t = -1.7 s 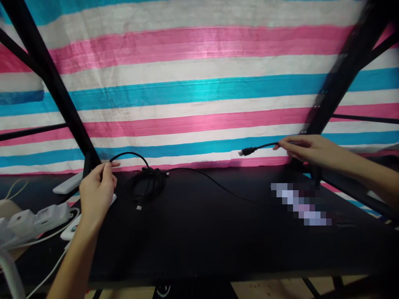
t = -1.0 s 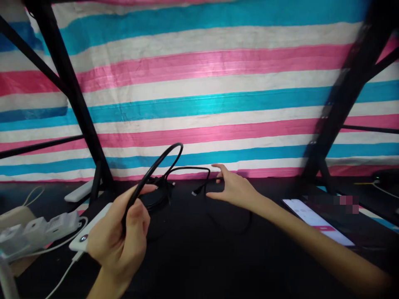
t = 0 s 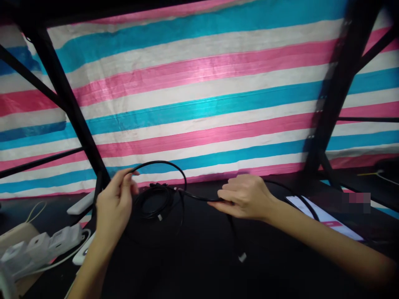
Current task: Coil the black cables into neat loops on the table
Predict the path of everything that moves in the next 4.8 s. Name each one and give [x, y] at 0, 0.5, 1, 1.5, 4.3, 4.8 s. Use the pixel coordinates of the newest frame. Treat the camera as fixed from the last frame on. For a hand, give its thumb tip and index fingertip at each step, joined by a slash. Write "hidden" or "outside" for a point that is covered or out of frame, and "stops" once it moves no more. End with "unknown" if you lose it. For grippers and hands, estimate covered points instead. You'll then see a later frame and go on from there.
black cable: [190, 193] [202, 191] [195, 188] [213, 205] [186, 176] [208, 196]
left hand: [131, 177]/[138, 175] [195, 182]/[200, 190] [171, 188]/[167, 200] [206, 194]/[205, 187] [82, 182]/[91, 177] [155, 182]/[165, 176]
right hand: [211, 202]/[227, 204] [198, 194]/[203, 192] [243, 158]/[246, 162] [194, 171]/[197, 187] [294, 178]/[293, 178] [241, 165]/[240, 170]

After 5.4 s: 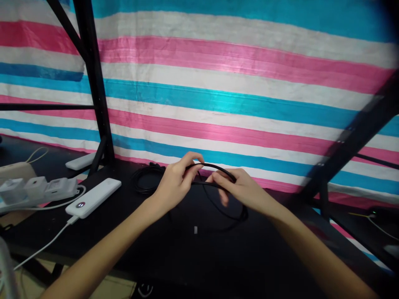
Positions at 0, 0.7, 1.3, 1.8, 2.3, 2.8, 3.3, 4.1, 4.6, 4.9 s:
black cable: [218, 189] [229, 192] [232, 179] [236, 174] [230, 179] [213, 196] [218, 192] [212, 184] [217, 191] [219, 203]
left hand: [200, 166]/[204, 164] [185, 187]/[186, 186] [224, 232]/[224, 242] [208, 208]/[211, 203] [200, 193]/[207, 188] [221, 203]/[230, 191] [226, 218]/[239, 206] [210, 203]/[217, 200] [187, 184]/[186, 165] [200, 198]/[210, 203]
right hand: [210, 175]/[207, 184] [242, 164]/[241, 173] [267, 142]/[263, 163] [287, 141]/[290, 176] [271, 148]/[269, 179] [226, 166]/[222, 169] [239, 160]/[233, 160] [223, 171]/[219, 167] [226, 177]/[215, 181] [217, 189]/[213, 192]

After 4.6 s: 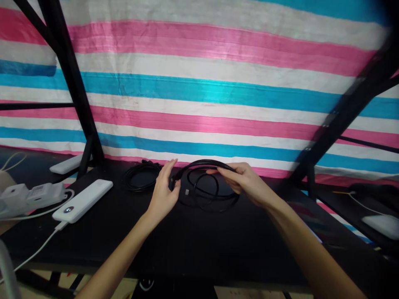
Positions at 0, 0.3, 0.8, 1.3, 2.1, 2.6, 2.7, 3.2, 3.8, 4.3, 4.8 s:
black cable: [209, 183] [211, 194] [190, 176] [192, 176] [190, 177] [196, 191] [198, 195] [201, 192] [191, 179] [207, 178] [210, 181]
left hand: [180, 179]/[177, 159] [191, 191]/[202, 195] [161, 158]/[167, 182] [160, 160]/[166, 185] [177, 169]/[164, 194] [186, 171]/[170, 189] [197, 177]/[179, 191] [187, 161]/[178, 183] [177, 168]/[168, 187] [197, 180]/[194, 173] [202, 178]/[199, 169]
right hand: [216, 167]/[206, 173] [207, 181]/[204, 184] [200, 171]/[202, 163] [206, 168]/[197, 179] [202, 176]/[199, 178] [204, 185]/[203, 178] [202, 187]/[211, 163] [205, 176]/[204, 176] [203, 168]/[199, 171] [216, 177]/[216, 174] [218, 179]/[221, 171]

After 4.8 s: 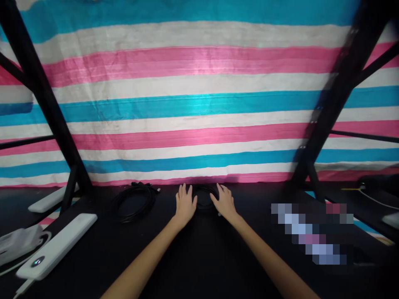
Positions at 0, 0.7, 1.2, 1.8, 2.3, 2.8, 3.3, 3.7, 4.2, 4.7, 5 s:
black cable: [204, 198] [201, 194] [202, 193] [202, 195] [200, 190] [198, 191] [198, 188] [192, 179] [190, 180] [197, 181] [194, 178]
left hand: [195, 196]/[191, 186] [200, 205]/[203, 205] [195, 192]/[187, 186] [193, 191]/[190, 189] [188, 185]/[192, 186] [195, 173]/[189, 186] [195, 169]/[195, 183] [183, 153]/[185, 160] [183, 165]/[186, 160] [186, 165]/[180, 178] [183, 167]/[181, 180]
right hand: [213, 194]/[215, 184] [209, 205]/[205, 205] [214, 191]/[218, 186] [213, 191]/[215, 189] [197, 178]/[198, 182] [198, 172]/[205, 184] [200, 167]/[209, 179] [190, 168]/[186, 162] [188, 165]/[187, 158] [198, 160]/[200, 161] [205, 178]/[206, 180]

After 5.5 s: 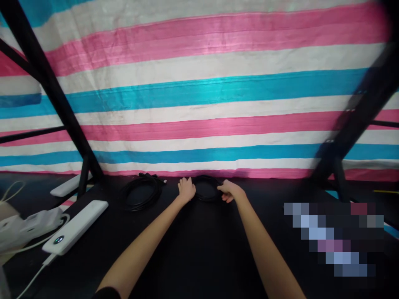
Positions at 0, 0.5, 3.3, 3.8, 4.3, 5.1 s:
black cable: [141, 192] [140, 190] [229, 179] [228, 188] [205, 194] [171, 208]
left hand: [195, 183]/[192, 178] [155, 193]/[153, 195] [113, 200]/[112, 197] [105, 209]/[100, 208] [132, 209]/[122, 197] [176, 181]/[169, 158]
right hand: [216, 188]/[220, 190] [212, 174]/[215, 176] unknown

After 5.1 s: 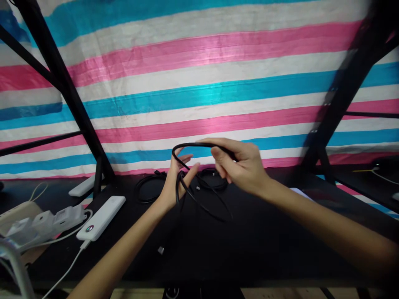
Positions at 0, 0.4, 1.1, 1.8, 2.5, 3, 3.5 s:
black cable: [198, 179] [199, 188] [202, 187] [205, 191] [207, 181] [204, 175] [218, 183]
left hand: [197, 162]/[188, 147] [186, 163]/[189, 156] [196, 165]/[192, 177] [201, 161]/[194, 176] [195, 170]/[187, 172] [193, 175]/[193, 174] [206, 161]/[206, 175]
right hand: [209, 148]/[195, 142] [189, 188]/[184, 168] [203, 178]/[201, 172] [210, 158]/[226, 174] [213, 156]/[224, 169] [214, 161]/[226, 174] [215, 162]/[215, 160]

